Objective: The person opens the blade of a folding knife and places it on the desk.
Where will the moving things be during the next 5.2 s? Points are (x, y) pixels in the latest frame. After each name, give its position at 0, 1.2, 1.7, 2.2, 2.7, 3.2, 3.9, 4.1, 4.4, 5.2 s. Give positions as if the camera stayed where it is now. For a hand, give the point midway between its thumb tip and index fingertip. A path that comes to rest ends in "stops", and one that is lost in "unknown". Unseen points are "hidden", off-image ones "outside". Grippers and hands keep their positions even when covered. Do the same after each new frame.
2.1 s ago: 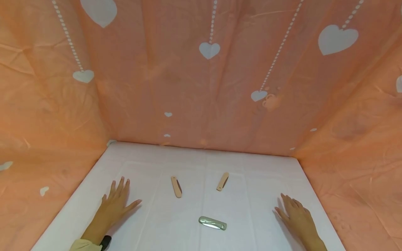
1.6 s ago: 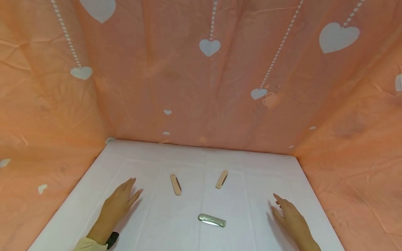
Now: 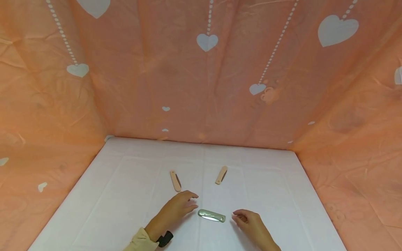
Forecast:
green folding knife: (212, 215) (213, 216) (213, 218) (214, 210) (216, 203) (211, 194) (208, 193) stops
left hand: (195, 203) (206, 217) (208, 220) (212, 213) (214, 206) (210, 197) (208, 195) stops
right hand: (230, 216) (221, 219) (219, 219) (219, 211) (220, 203) (211, 198) (209, 196) (210, 197) (209, 197) (207, 199)

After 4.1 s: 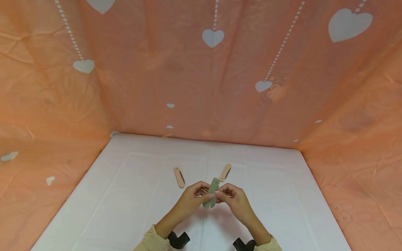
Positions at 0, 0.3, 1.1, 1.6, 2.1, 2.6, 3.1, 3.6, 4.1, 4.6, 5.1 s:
green folding knife: (212, 192) (211, 192) (211, 191) (210, 191) (210, 191) (209, 190) (208, 191) (208, 191) (208, 193) (210, 202) (210, 216)
left hand: (211, 193) (210, 193) (209, 194) (209, 194) (207, 196) (204, 199) (201, 198) (199, 196) (199, 197) (199, 204) (199, 213)
right hand: (214, 194) (212, 194) (211, 197) (212, 198) (213, 199) (214, 201) (218, 200) (220, 199) (222, 200) (225, 207) (224, 217)

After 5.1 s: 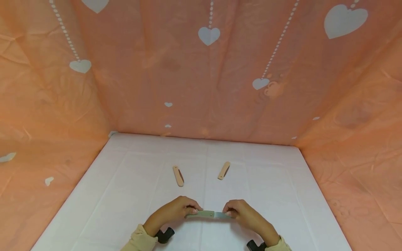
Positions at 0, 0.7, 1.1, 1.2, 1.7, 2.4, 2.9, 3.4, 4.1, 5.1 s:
green folding knife: (209, 214) (207, 203) (210, 198) (211, 198) (213, 195) stops
left hand: (198, 212) (196, 199) (198, 195) (199, 194) (202, 192) (203, 190) (203, 190) (206, 179) (220, 168) (222, 170)
right hand: (223, 216) (223, 207) (225, 202) (226, 201) (227, 198) (228, 197) (228, 197) (231, 182) (230, 172) (226, 169)

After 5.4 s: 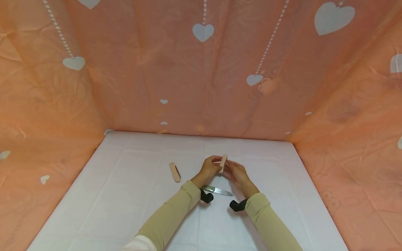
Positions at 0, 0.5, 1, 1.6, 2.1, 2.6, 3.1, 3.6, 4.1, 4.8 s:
peach folding knife: (223, 164) (224, 163) (222, 164) (220, 166) (219, 165) (218, 173) (216, 175) (214, 176) (210, 177) (209, 184)
left hand: (220, 163) (221, 160) (220, 159) (218, 161) (215, 161) (216, 167) (214, 168) (210, 165) (204, 167) (199, 174)

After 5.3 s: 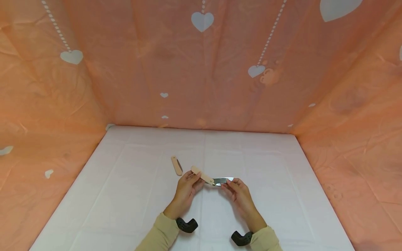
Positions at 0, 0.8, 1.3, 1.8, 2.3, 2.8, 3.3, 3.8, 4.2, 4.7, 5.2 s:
left hand: (197, 173) (196, 177) (196, 178) (194, 180) (192, 182) (190, 183) (189, 184) (183, 181) (174, 172) (164, 162) (165, 161)
right hand: (226, 182) (226, 188) (227, 190) (228, 192) (228, 192) (230, 193) (230, 194) (227, 190) (224, 178) (212, 164) (196, 156)

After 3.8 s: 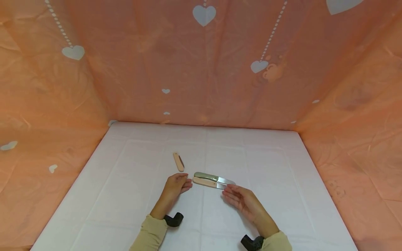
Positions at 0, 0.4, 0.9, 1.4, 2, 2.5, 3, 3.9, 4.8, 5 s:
peach folding knife: (178, 162) (178, 162) (178, 162) (178, 162) (178, 162) (180, 161) (180, 160) (184, 156) (196, 160) (197, 160)
left hand: (185, 177) (176, 168) (166, 159) (167, 157) (170, 157) (173, 158) (175, 159) (179, 156) (193, 160) (195, 160)
right hand: (228, 187) (226, 174) (213, 161) (197, 153) (185, 155) (181, 156) (181, 156) (185, 154) (195, 161) (197, 161)

